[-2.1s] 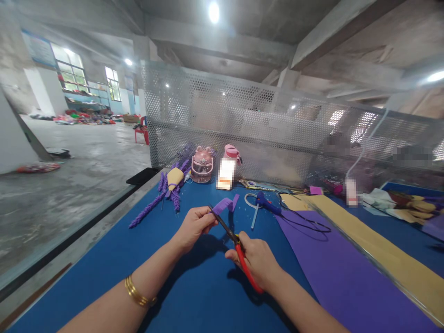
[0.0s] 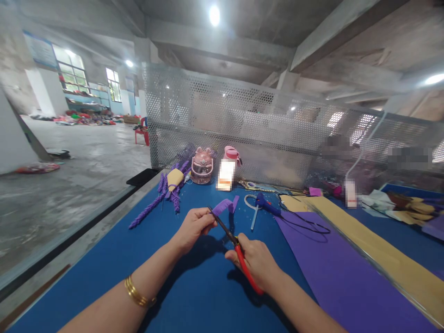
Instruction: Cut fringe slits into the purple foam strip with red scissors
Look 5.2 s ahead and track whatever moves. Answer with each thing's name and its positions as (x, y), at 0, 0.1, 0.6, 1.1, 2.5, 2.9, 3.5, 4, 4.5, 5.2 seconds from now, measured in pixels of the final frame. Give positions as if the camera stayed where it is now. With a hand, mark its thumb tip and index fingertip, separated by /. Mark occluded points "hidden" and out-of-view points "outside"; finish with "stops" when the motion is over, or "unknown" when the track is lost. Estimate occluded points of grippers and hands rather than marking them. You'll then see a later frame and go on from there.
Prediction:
right hand: (225, 250)/(236, 251) (224, 251)/(236, 251) (224, 257)/(236, 252) (223, 252)/(235, 252) (224, 250)/(235, 253) (224, 251)/(235, 253) (228, 253)/(241, 261) (237, 250)/(233, 262) (236, 251)/(235, 261) (231, 252)/(240, 261)

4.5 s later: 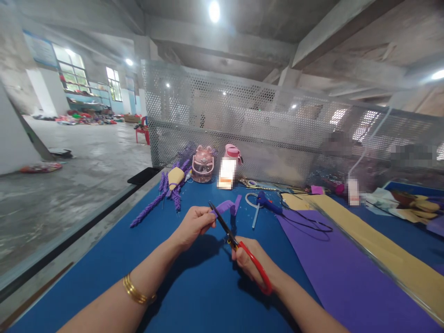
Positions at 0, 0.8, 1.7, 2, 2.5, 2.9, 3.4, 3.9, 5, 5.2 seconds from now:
left hand: (216, 215)/(214, 227) (216, 215)/(213, 228) (215, 216)/(213, 227) (216, 215)/(214, 227) (216, 215)/(214, 224) (217, 214)/(214, 223) (214, 214)/(214, 221) stops
right hand: (237, 250)/(237, 260) (232, 250)/(241, 259) (232, 250)/(242, 259) (232, 251)/(242, 258) (229, 253)/(241, 259) (226, 253)/(240, 254) (229, 252)/(241, 253) (233, 252)/(238, 255) (227, 257)/(241, 253) (226, 255)/(238, 251)

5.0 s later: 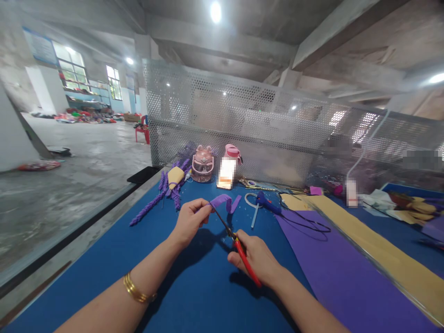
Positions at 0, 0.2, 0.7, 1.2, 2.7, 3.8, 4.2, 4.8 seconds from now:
right hand: (226, 256)/(240, 252) (225, 255)/(237, 250) (225, 252)/(237, 247) (224, 253)/(235, 247) (224, 247)/(238, 250) stops

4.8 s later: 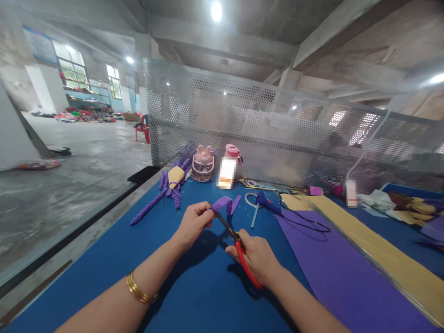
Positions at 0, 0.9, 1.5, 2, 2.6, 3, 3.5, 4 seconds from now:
right hand: (226, 246)/(238, 247) (225, 246)/(237, 247) (225, 245)/(238, 247) (226, 245)/(238, 247) (226, 244)/(238, 247) (225, 245)/(239, 248) (225, 245)/(238, 249) (228, 246)/(241, 256)

